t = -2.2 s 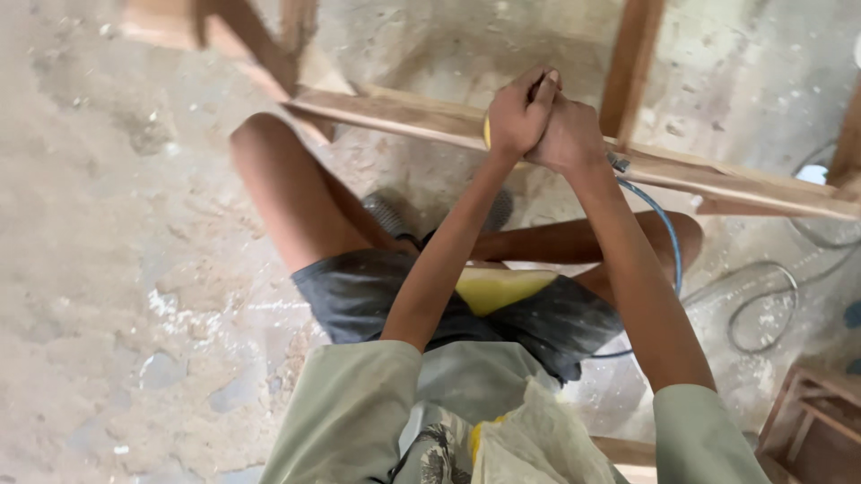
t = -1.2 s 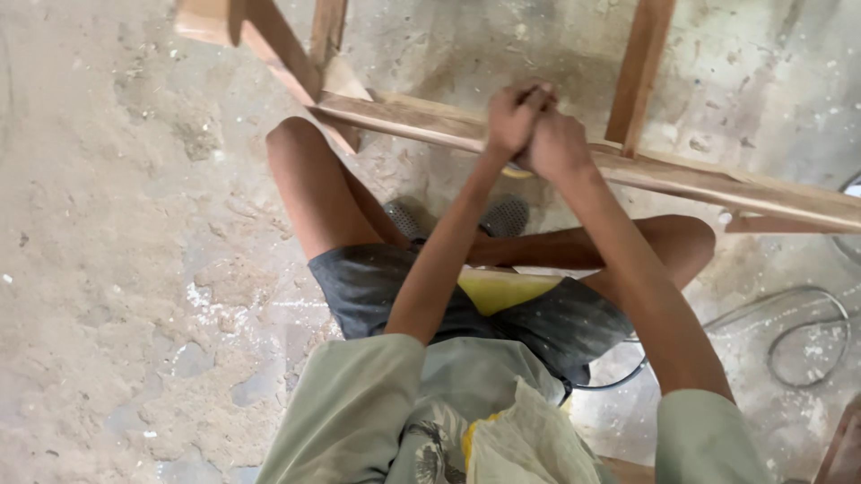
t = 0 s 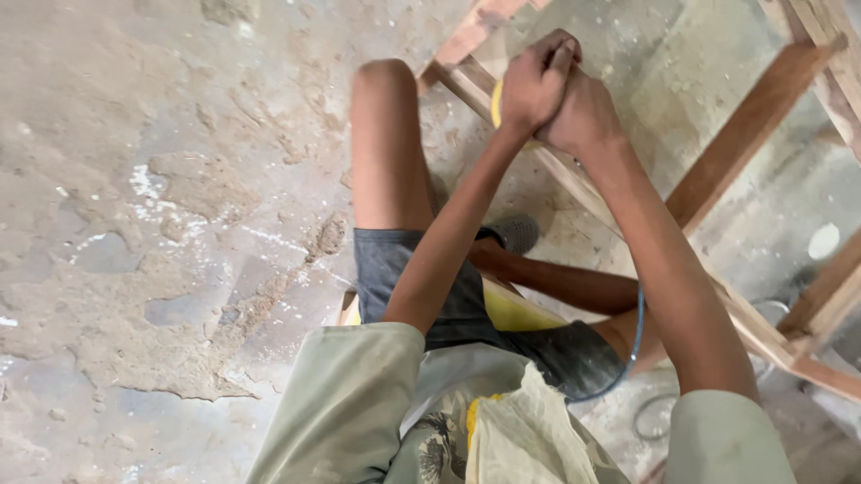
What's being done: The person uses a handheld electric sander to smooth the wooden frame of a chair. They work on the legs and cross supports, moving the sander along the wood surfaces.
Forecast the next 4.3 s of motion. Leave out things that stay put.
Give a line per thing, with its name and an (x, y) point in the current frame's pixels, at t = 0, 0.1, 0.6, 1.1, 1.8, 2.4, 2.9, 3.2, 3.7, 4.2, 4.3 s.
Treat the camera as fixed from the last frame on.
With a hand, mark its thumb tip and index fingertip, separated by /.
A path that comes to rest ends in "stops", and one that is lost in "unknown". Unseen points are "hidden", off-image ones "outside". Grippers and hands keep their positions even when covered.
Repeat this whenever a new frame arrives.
orbital sander with yellow pad and blue hose: (534, 108) (532, 106) (566, 141) (690, 215) (543, 97) (514, 94) (646, 210) (708, 246) (710, 235) (717, 236) (722, 234)
left hand: (569, 47)/(574, 54) (563, 45)/(569, 53) (611, 93)/(613, 98) (749, 195)/(747, 197) (580, 34)/(586, 49) (547, 25)/(554, 45) (706, 174)/(696, 185) (777, 228)/(763, 237) (790, 214)/(774, 224) stops
right hand: (534, 119)/(550, 80) (528, 118)/(543, 81) (563, 152)/(577, 125) (679, 222)/(699, 204) (539, 110)/(559, 63) (510, 102)/(530, 66) (635, 205)/(661, 185) (694, 237)/(733, 224) (702, 223)/(749, 205) (704, 227)/(743, 210) (703, 228)/(743, 211)

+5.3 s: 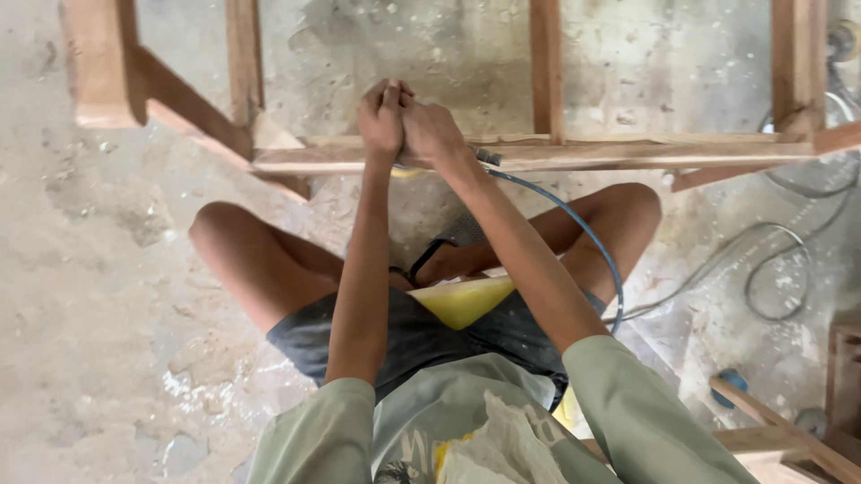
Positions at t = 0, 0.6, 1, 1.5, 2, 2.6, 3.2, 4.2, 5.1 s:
orbital sander with yellow pad and blue hose: (405, 145) (563, 137) (466, 130) (407, 121) (485, 159) (622, 136) (497, 111) (646, 106) (589, 110)
left hand: (391, 84)/(405, 94) (569, 80)/(563, 71) (450, 66)/(462, 79) (394, 57)/(409, 71) (482, 101)/(492, 112) (666, 72)/(663, 80) (490, 52)/(500, 62) (666, 37)/(667, 52) (607, 45)/(607, 58)
right hand: (399, 144)/(398, 111) (544, 137)/(556, 127) (447, 134)/(462, 129) (395, 122)/(400, 109) (473, 160)/(481, 142) (609, 122)/(636, 97) (481, 115)/(490, 98) (622, 105)/(635, 88) (571, 103)/(586, 80)

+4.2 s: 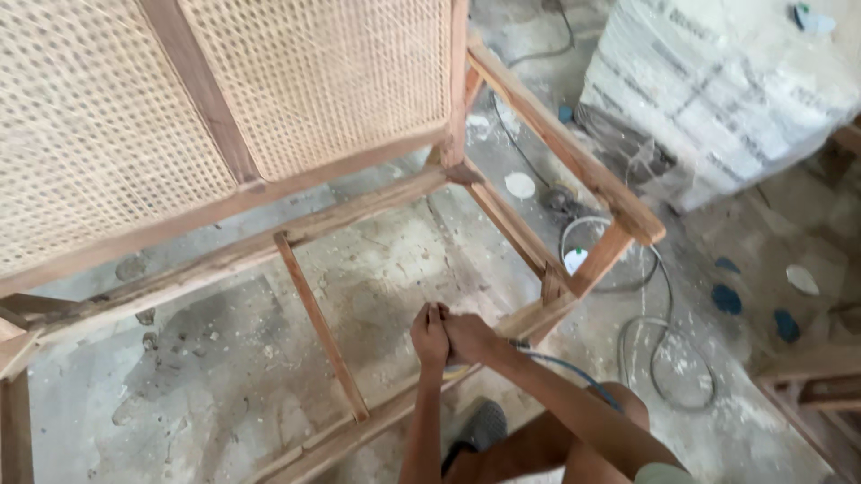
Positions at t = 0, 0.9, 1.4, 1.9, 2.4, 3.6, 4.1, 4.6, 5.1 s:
orbital sander with yellow pad and blue hose: (456, 350) (419, 372) (410, 386) (311, 448) (446, 363) (378, 396) (472, 354) (309, 441) (338, 429)
left hand: (432, 305)/(443, 308) (399, 325)/(409, 327) (385, 344)/(394, 341) (276, 402)/(296, 403) (434, 318)/(442, 322) (349, 362)/(358, 360) (459, 311)/(468, 314) (270, 407)/(289, 403) (301, 392)/(318, 392)
right hand: (440, 356)/(443, 336) (401, 376)/(404, 351) (394, 392)/(401, 375) (296, 447)/(300, 428) (432, 369)/(437, 342) (367, 396)/(368, 380) (454, 359)/(460, 336) (294, 454)/(289, 427) (327, 427)/(332, 416)

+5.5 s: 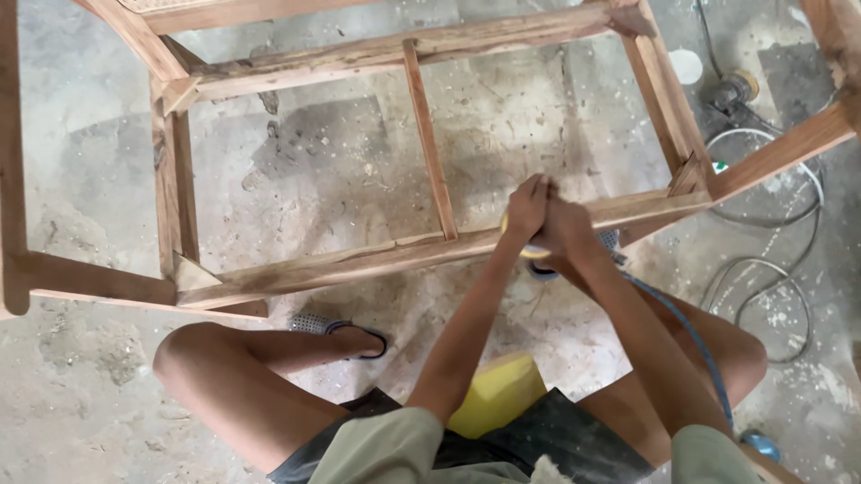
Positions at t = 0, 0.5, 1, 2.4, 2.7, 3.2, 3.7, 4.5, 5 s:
orbital sander with yellow pad and blue hose: (535, 230) (473, 242) (312, 286) (471, 242) (375, 275) (316, 291) (454, 239) (406, 261) (338, 279)
left hand: (541, 180)/(550, 184) (472, 189)/(482, 197) (275, 246)/(294, 246) (468, 196)/(479, 196) (340, 233)/(355, 231) (274, 251)/(293, 248) (450, 196)/(458, 195) (381, 218)/(394, 217) (303, 240)/(317, 238)
right hand: (525, 237)/(540, 211) (467, 244)/(471, 211) (301, 287)/(299, 263) (471, 247)/(474, 202) (369, 283)/(362, 247) (302, 293)/(284, 256) (453, 250)/(454, 212) (398, 262)/(400, 237) (328, 284)/(324, 259)

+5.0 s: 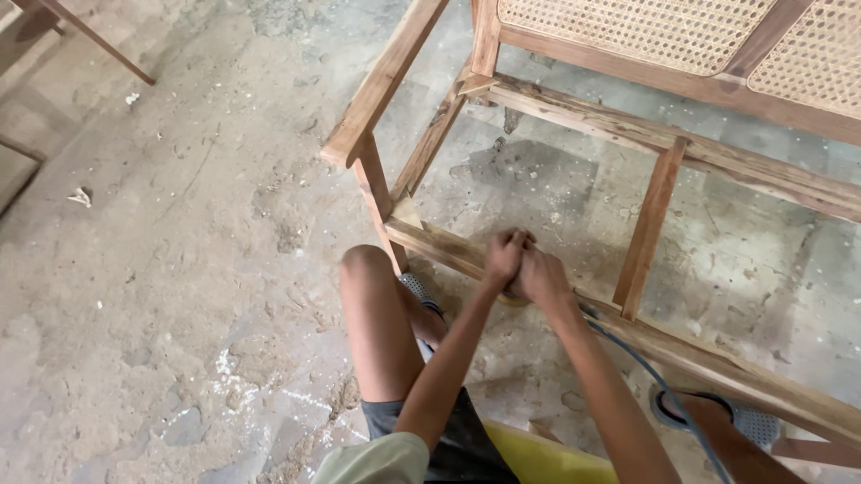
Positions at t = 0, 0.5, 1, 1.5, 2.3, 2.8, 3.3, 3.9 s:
orbital sander with yellow pad and blue hose: (518, 280) (699, 346) (664, 335) (496, 258) (446, 244) (410, 222) (432, 230) (595, 294)
left hand: (519, 233)/(527, 240) (748, 311)/(749, 321) (702, 297)/(706, 302) (499, 213)/(509, 220) (444, 199)/(456, 209) (404, 186)/(416, 192) (439, 193)/(437, 194) (619, 256)/(616, 250)
right hand: (509, 277)/(519, 258) (691, 357)/(718, 336) (657, 341)/(681, 319) (488, 257)/(500, 233) (440, 250)/(448, 210) (400, 227)/(405, 190) (421, 236)/(428, 220) (582, 293)/(594, 295)

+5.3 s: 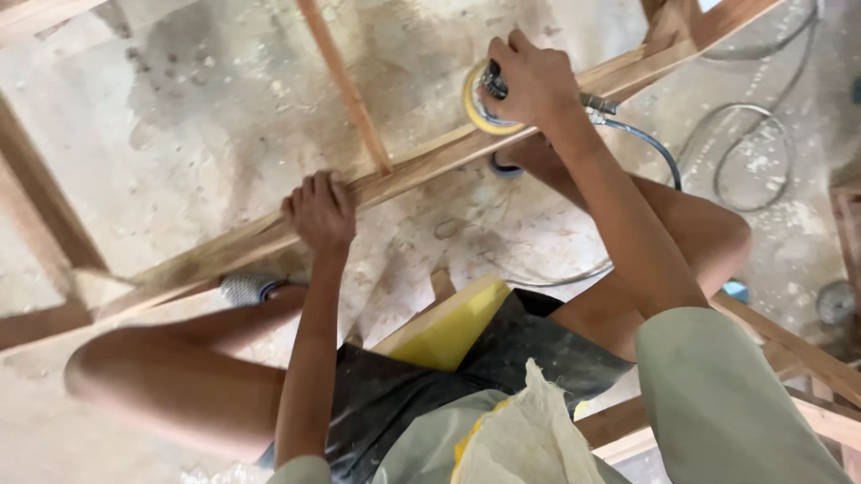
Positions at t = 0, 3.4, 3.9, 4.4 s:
orbital sander with yellow pad and blue hose: (502, 94) (634, 55) (525, 106) (430, 159)
left hand: (337, 183)/(330, 175) (329, 268)/(255, 250) (363, 267)/(300, 231) (365, 265)/(307, 231)
right hand: (484, 92)/(498, 55) (610, 45)/(641, 14) (500, 91)/(524, 62) (408, 151)/(416, 121)

